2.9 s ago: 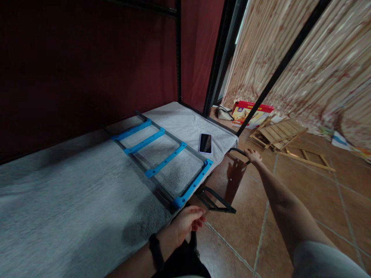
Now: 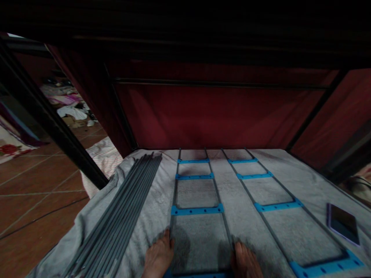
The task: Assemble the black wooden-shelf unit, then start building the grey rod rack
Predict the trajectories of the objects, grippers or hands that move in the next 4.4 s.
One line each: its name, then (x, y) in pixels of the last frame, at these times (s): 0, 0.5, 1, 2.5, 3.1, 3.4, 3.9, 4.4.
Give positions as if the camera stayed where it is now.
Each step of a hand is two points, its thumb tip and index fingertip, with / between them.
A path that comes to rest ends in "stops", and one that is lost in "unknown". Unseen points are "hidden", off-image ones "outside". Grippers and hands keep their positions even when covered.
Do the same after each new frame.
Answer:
grey rod: hidden hidden hidden (140, 211) (231, 206) (264, 157) (260, 110) (244, 108)
left hand: (168, 240)/(166, 233) (168, 240)/(167, 235) (166, 244)/(167, 236) (138, 222)/(139, 221) (208, 236)/(211, 235) (168, 201)/(168, 199) (174, 207)/(175, 200) (174, 207)/(176, 201)
right hand: (236, 255)/(233, 244) (233, 254)/(231, 245) (235, 257)/(232, 247) (238, 255)/(233, 245) (224, 205)/(224, 208) (243, 166)/(247, 178) (221, 148)/(224, 157) (212, 149)/(217, 157)

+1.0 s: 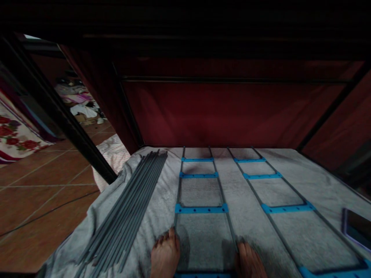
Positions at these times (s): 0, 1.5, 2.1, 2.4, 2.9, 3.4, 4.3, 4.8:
grey rod: hidden (147, 207) (238, 206) (272, 157) (263, 109) (243, 109) (237, 106) (230, 107)
left hand: (172, 240)/(172, 231) (145, 217)/(146, 216) (213, 235)/(216, 234) (174, 198)/(174, 196) (179, 204)/(180, 198) stops
right hand: (240, 258)/(237, 247) (243, 255)/(238, 245) (231, 205)/(231, 208) (251, 166)/(255, 179) (227, 147)/(231, 156) (218, 148)/(223, 156) (215, 149)/(222, 157) (213, 150)/(221, 156)

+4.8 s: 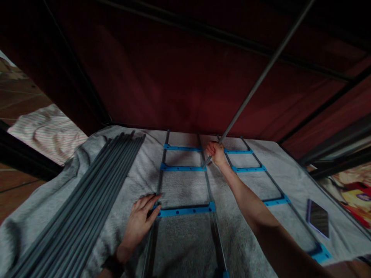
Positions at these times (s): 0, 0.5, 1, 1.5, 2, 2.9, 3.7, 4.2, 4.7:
grey rod: (260, 82) (258, 79) (264, 87) (269, 84) (262, 95) stops
left hand: (159, 208)/(161, 197) (159, 208)/(163, 200) (159, 207)/(163, 200) (159, 206)/(162, 199) (160, 206)/(162, 199) (216, 195)/(213, 189) (212, 192)/(209, 196) (196, 195)/(195, 193) (151, 222)/(153, 208)
right hand: (209, 144)/(216, 151) (208, 143)/(215, 151) (208, 146)/(212, 154) (208, 147)/(212, 155) (214, 176)/(214, 173) (218, 226)/(215, 222) (216, 223)/(211, 222) (220, 225)/(218, 220) (214, 228)/(213, 222)

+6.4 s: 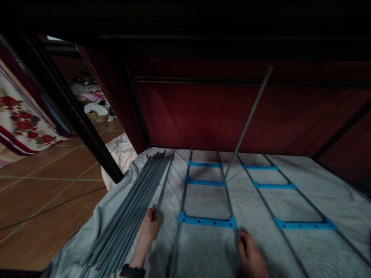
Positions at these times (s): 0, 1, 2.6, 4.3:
grey rod: (158, 205) (353, 180) (240, 104) (232, 114)
left hand: (155, 212)/(158, 211) (177, 193)/(177, 187) (176, 199)/(175, 190) (176, 198)/(175, 190)
right hand: (239, 239)/(238, 237) (282, 211)/(283, 216) (219, 147)/(222, 152) (227, 175)/(227, 175)

